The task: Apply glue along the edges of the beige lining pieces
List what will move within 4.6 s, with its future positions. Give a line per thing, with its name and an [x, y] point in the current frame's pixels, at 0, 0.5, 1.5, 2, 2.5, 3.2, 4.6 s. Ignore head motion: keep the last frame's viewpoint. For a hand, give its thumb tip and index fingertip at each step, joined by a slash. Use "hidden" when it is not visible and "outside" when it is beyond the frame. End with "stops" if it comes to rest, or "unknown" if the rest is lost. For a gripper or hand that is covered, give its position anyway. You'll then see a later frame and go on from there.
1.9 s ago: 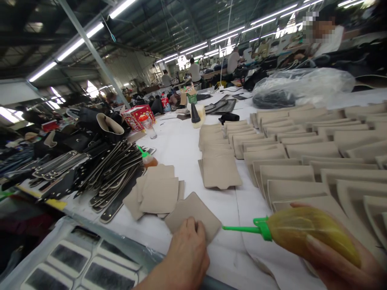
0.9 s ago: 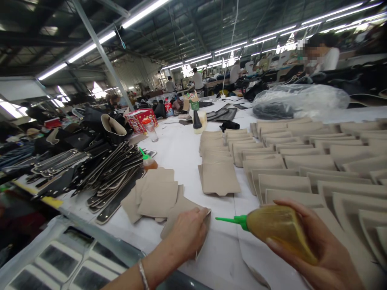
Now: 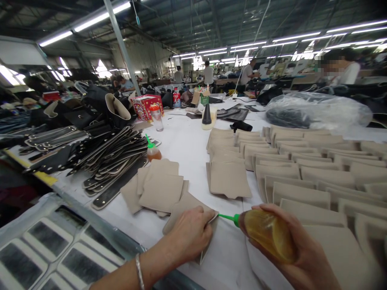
glue squeeze bottle with green nozzle: [265, 231] [266, 238] [263, 264] [266, 251] [270, 229] [270, 237] hidden
left hand: [208, 225]/[217, 224] [208, 225]/[217, 221] [209, 228]/[215, 220] [209, 230]/[214, 221] [208, 227]/[215, 218] [208, 226]/[216, 218] [177, 213]/[173, 214]
right hand: [257, 235]/[262, 212] [258, 239]/[263, 214] [257, 263]/[260, 232] [257, 264]/[261, 230] [262, 233]/[270, 210] [263, 241]/[270, 217] unknown

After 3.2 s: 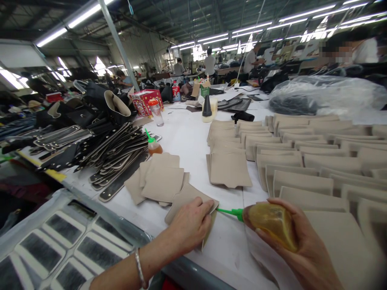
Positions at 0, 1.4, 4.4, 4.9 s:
beige lining piece: [192, 211] [190, 213] [233, 173] [233, 173]
beige lining piece: [163, 184] [163, 184] [169, 189] [190, 214]
left hand: [208, 214]/[216, 206] [178, 202]/[174, 203] [180, 201]/[181, 196] [208, 234]/[209, 224]

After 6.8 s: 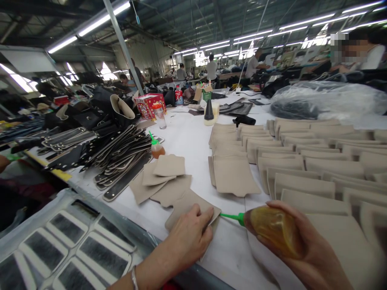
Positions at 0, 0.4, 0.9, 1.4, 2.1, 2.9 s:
glue squeeze bottle with green nozzle: [271, 228] [270, 229] [268, 258] [267, 267] [269, 245] [273, 237]
right hand: [261, 235]/[268, 209] [263, 238]/[269, 212] [259, 259]/[262, 226] [260, 270]/[262, 234] [261, 250]/[267, 223] [267, 243]/[274, 216]

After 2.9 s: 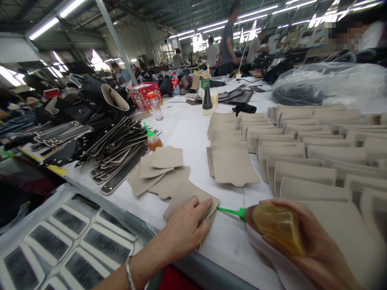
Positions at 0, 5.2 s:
beige lining piece: [192, 208] [244, 196]
beige lining piece: [167, 157] [192, 208]
left hand: [206, 218]/[214, 203] [187, 239]/[196, 226]

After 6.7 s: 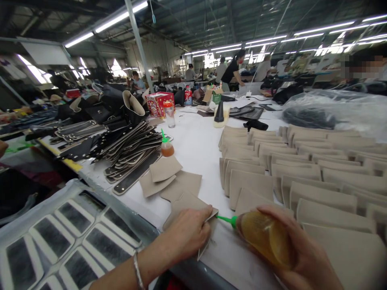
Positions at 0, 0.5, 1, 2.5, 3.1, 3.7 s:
glue squeeze bottle with green nozzle: [264, 236] [264, 233] [267, 237] [265, 259] [270, 239] [270, 246]
right hand: [256, 238]/[259, 214] [256, 236]/[261, 210] [258, 245]/[262, 219] [258, 263]/[263, 235] [265, 248]/[270, 221] [262, 246]/[267, 222]

